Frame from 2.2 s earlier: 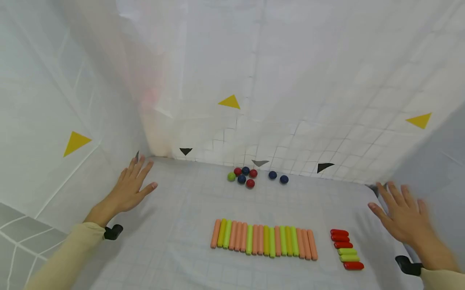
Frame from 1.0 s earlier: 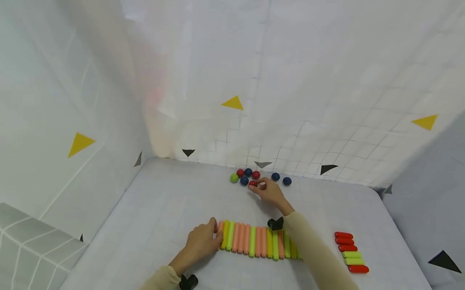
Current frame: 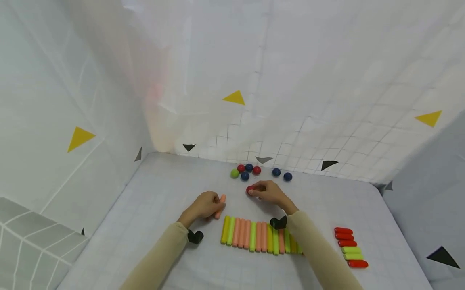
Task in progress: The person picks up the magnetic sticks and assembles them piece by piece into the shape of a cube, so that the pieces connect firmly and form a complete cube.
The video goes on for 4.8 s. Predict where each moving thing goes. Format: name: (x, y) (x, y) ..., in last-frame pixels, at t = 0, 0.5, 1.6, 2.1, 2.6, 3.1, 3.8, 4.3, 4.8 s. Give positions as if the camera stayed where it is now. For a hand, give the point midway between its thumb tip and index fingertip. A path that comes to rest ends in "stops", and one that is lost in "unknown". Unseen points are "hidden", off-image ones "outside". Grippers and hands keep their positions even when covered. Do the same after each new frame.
long peach magnetic stick: (220, 206) (234, 205) (231, 199) (230, 198) (230, 198) (230, 200) (230, 200) (228, 202) (226, 203)
red magnetic ball: (250, 190) (243, 190) (234, 184) (231, 183) stops
long lime magnetic stick: (231, 231) (231, 231) (231, 231) (230, 233) (234, 222) (248, 188) (245, 185) stops
left hand: (227, 208) (241, 203) (238, 196) (236, 196) (236, 195) (237, 197) (234, 190) (244, 185) (241, 185)
right hand: (255, 191) (249, 189) (244, 205) (233, 223) (240, 212) (263, 187) (260, 184) (257, 184) (255, 177)

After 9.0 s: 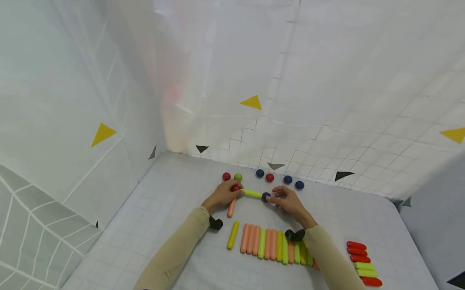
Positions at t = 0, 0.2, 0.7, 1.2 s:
long yellow magnetic stick: (233, 235) (233, 235) (233, 235) (231, 246)
right hand: (274, 196) (267, 204) (233, 231) (234, 244)

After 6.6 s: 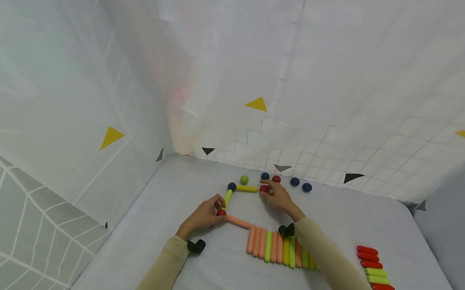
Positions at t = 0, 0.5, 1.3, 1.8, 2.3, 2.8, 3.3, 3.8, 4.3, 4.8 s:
long peach magnetic stick: (251, 239) (251, 239) (251, 239) (251, 239) (251, 236) (254, 225) (263, 204) stops
right hand: (266, 188) (261, 192) (261, 190) (260, 221) (257, 234) (262, 223) (270, 202) (267, 203) (264, 179) (247, 179)

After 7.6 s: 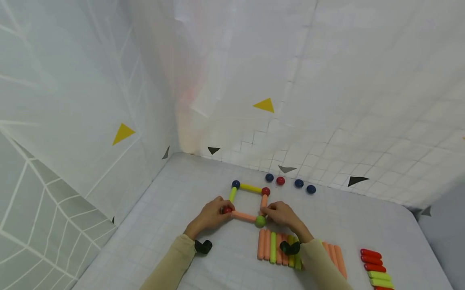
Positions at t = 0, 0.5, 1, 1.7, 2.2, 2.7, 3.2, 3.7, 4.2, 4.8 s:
long peach magnetic stick: (243, 216) (249, 217) (269, 218) (281, 220) stops
red magnetic ball: (227, 210) (232, 212) (252, 214) (264, 216) stops
long lime magnetic stick: (232, 195) (237, 196) (254, 200) (267, 198) stops
dark blue magnetic ball: (235, 184) (240, 185) (257, 186) (267, 187) stops
long yellow magnetic stick: (251, 188) (255, 189) (272, 190) (283, 191) stops
red magnetic ball: (265, 192) (270, 192) (287, 193) (299, 194) stops
long peach magnetic stick: (264, 205) (268, 206) (287, 207) (299, 208) stops
green magnetic ball: (260, 221) (266, 221) (286, 223) (299, 225) stops
long peach magnetic stick: (267, 246) (267, 246) (267, 246) (267, 246) (266, 239) (261, 240) (262, 243) (291, 211) (278, 205) (277, 207)
left hand: (239, 213) (241, 211) (258, 214) (269, 215) stops
right hand: (268, 213) (274, 213) (293, 215) (313, 218) (270, 251) (265, 252) (270, 252) (298, 203) (288, 200) (303, 200)

